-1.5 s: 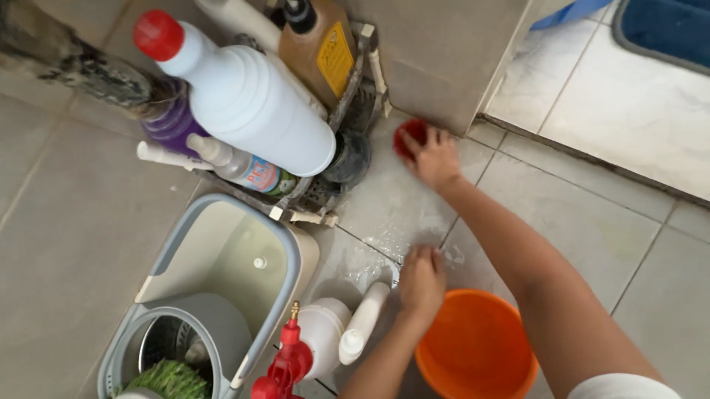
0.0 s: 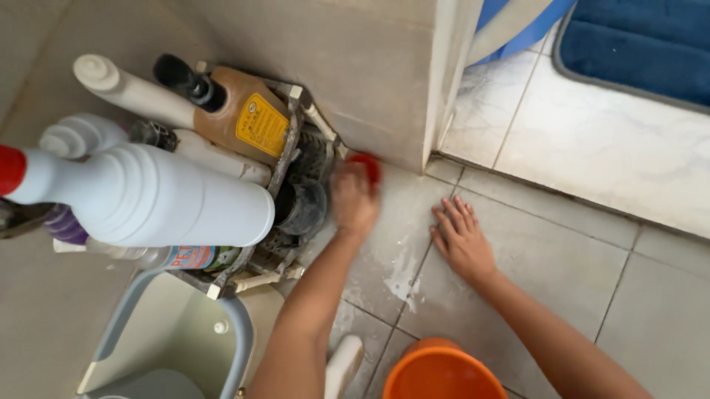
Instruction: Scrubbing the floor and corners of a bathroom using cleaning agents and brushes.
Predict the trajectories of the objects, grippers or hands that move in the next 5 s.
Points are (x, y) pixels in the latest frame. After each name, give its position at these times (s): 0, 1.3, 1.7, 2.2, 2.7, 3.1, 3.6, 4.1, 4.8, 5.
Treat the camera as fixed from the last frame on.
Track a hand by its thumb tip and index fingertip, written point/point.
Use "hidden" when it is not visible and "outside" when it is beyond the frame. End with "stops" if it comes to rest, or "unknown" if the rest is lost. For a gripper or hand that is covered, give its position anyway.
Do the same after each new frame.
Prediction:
red scrub brush: (362, 171) (380, 174) (385, 175) (395, 185) (401, 282) (377, 341) (367, 366) (339, 391) outside outside
rack of cleaning bottles: (227, 188) (227, 188) (227, 188) (227, 188) (227, 188) (227, 188) (247, 203) (253, 208) (254, 215) (252, 217)
left hand: (383, 190)/(366, 167) (398, 193)/(381, 167) (400, 197)/(388, 170) (411, 206)/(395, 178) (420, 300)/(403, 263) (389, 340)/(384, 320) (390, 372)/(370, 344) (368, 368)/(338, 356) (63, 208)/outside (56, 224)/outside
right hand: (433, 230)/(436, 207) (436, 233)/(441, 214) (437, 232)/(443, 214) (447, 230)/(446, 216) (436, 230)/(426, 216) (294, 202)/(301, 179) (275, 195)/(282, 196) (287, 195)/(293, 203) (301, 190)/(308, 191) (298, 190)/(305, 193)

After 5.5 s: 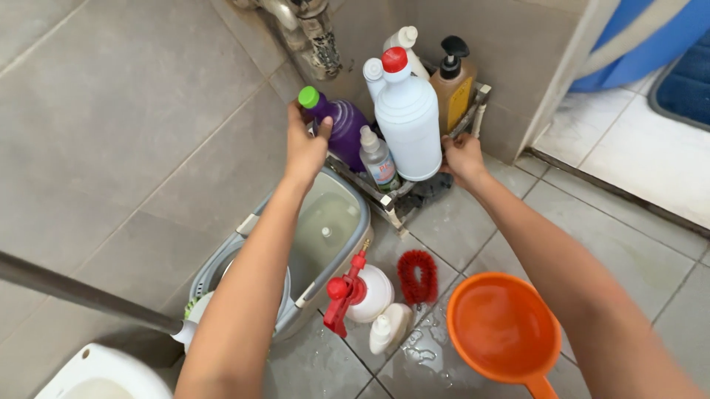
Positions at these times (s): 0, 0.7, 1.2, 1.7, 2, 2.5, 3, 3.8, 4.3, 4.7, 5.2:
red scrub brush: (417, 277) (417, 277) (417, 277) (417, 277) (417, 277) (417, 277) (445, 342) (461, 271) (463, 173) stops
rack of cleaning bottles: (407, 144) (471, 201) (608, 259) outside outside outside stops
white pump sprayer with red top: (357, 294) (357, 294) (357, 294) (357, 294) (357, 294) (357, 294) (357, 294) (357, 294) (357, 294) (375, 299) (387, 277)
left hand: (329, 120)/(305, 95) (410, 229)/(411, 216) (499, 234)/(505, 218) (648, 243)/(656, 226) (683, 247)/(688, 221) (471, 259)/(483, 247) (458, 320)/(469, 296) (454, 227)/(453, 213) (392, 295)/(385, 246) (375, 313)/(362, 288) (384, 282)/(383, 268)
right hand: (443, 135)/(444, 141) (512, 196)/(510, 206) (629, 284)/(618, 282) outside outside (533, 340)/(519, 336) (528, 183)/(518, 180) (483, 227)/(463, 220) (500, 237)/(497, 226) (465, 245)/(460, 237) (437, 277)/(431, 269)

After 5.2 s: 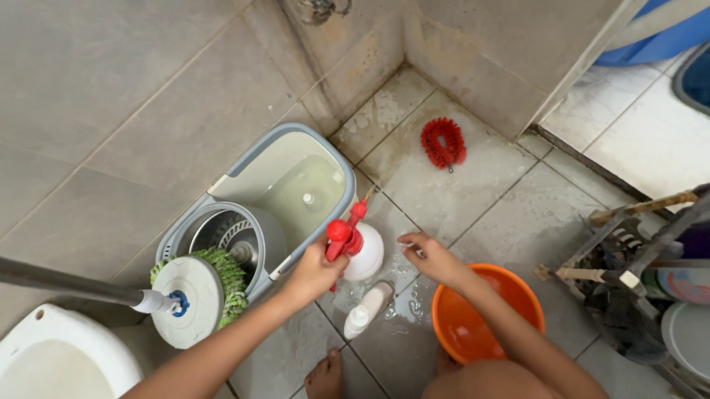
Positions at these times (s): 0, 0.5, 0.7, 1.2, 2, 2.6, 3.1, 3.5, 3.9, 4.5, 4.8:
red scrub brush: (444, 143) (444, 143) (444, 143) (444, 143) (448, 135) (463, 164) (469, 166) (466, 173) (442, 165) (441, 149) (439, 143)
white pump sprayer with red top: (354, 246) (339, 269) (309, 296) (285, 313) (285, 313) (285, 313) (285, 313) (285, 313) (285, 313) hidden hidden
white cleaner bottle with yellow label: (368, 309) (375, 291) (383, 245) (365, 224) (405, 150) (408, 127) (416, 126) (410, 181) (397, 227) (410, 232) (410, 232)
left hand: (347, 258)/(347, 242) (330, 283)/(330, 257) (292, 317)/(288, 291) (238, 347)/(224, 306) (424, 137)/(401, 129) (433, 109)/(413, 99) (441, 107)/(424, 99) (422, 183)/(404, 171) (397, 235)/(387, 222) (437, 169)/(440, 142) (454, 157)/(450, 130)
right hand: (403, 252)/(399, 242) (382, 307)/(375, 279) (386, 261)/(386, 231) (369, 237)/(365, 211) (434, 153)/(449, 122) (454, 174)/(479, 147) (461, 177)/(485, 152) (458, 184)/(481, 156) (429, 173)/(458, 149) (475, 181)/(481, 162) (479, 179)/(481, 152)

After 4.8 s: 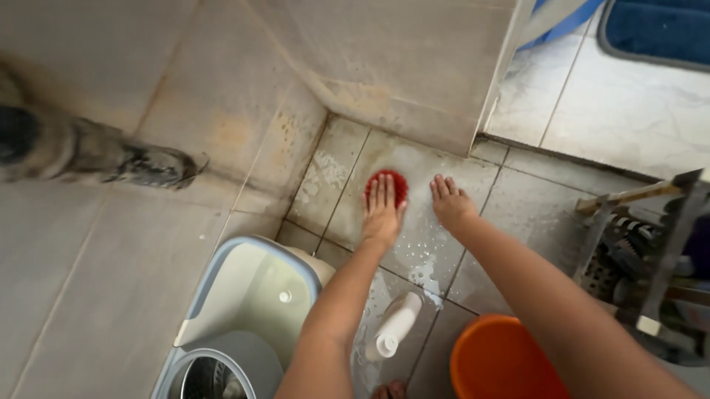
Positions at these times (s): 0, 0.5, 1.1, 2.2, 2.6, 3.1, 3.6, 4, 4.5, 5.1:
red scrub brush: (386, 191) (381, 147) (377, 141) (422, 158) (425, 155) (442, 165) (404, 169) (375, 147) (364, 150) (337, 131)
left hand: (406, 205)/(389, 178) (390, 161)/(373, 142) (382, 151)/(364, 135) (428, 177)/(421, 154) (432, 172)/(425, 152) (443, 177)/(437, 155) (397, 172)/(390, 152) (375, 158)/(364, 139) (363, 162)/(357, 141) (354, 141)/(341, 126)
right hand: (443, 211)/(433, 182) (445, 209)/(427, 180) (443, 210)/(430, 177) (434, 219)/(440, 204) (439, 224)/(445, 229) stops

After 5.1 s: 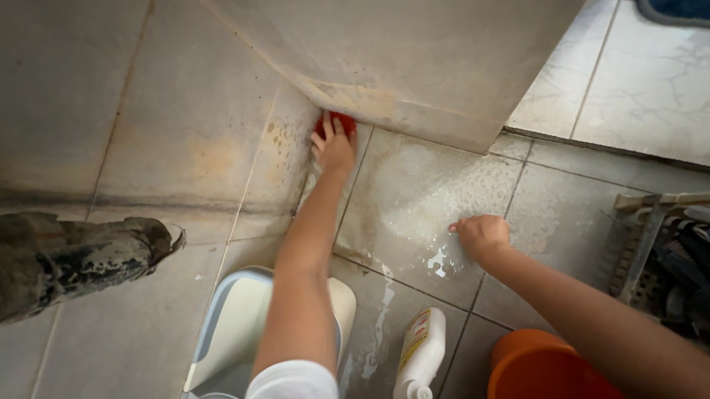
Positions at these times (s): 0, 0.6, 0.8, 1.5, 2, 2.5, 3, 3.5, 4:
red scrub brush: (336, 127) (332, 124) (321, 155) (316, 179) (334, 126) (326, 127) (363, 132) (402, 146) (405, 158)
left hand: (356, 136)/(339, 119) (350, 129)/(331, 119) (340, 164)/(321, 149) (338, 192)/(329, 175) (351, 134)/(333, 124) (344, 132)/(326, 120) (375, 141)/(366, 131) (409, 159)/(401, 139) (408, 168)/(400, 146)

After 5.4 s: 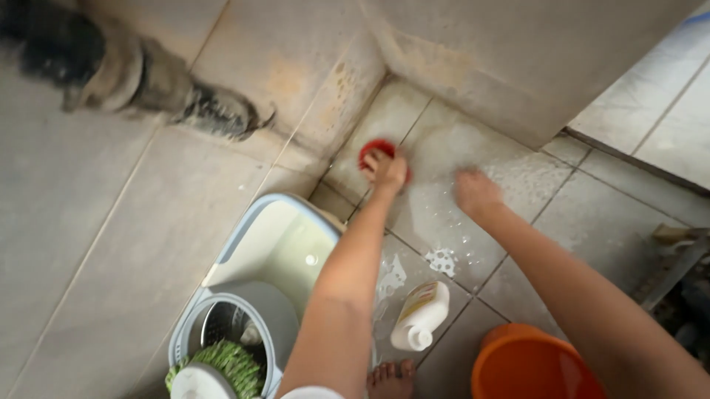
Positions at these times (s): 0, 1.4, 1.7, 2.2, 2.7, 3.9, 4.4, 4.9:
red scrub brush: (382, 161) (329, 178) (329, 173) (326, 175) (326, 174) (357, 220) (391, 235) (365, 218)
left hand: (392, 148)/(368, 149) (296, 183)/(301, 171) (296, 182)/(300, 171) (298, 182)/(303, 172) (301, 182)/(305, 173) (300, 180)/(305, 171) stops
right hand: (449, 193)/(452, 181) (338, 177)/(334, 163) (329, 172)/(340, 160) (326, 168)/(341, 156) (325, 179)/(337, 157) (360, 236)/(347, 220) (394, 260)/(370, 237) (373, 238)/(354, 220)

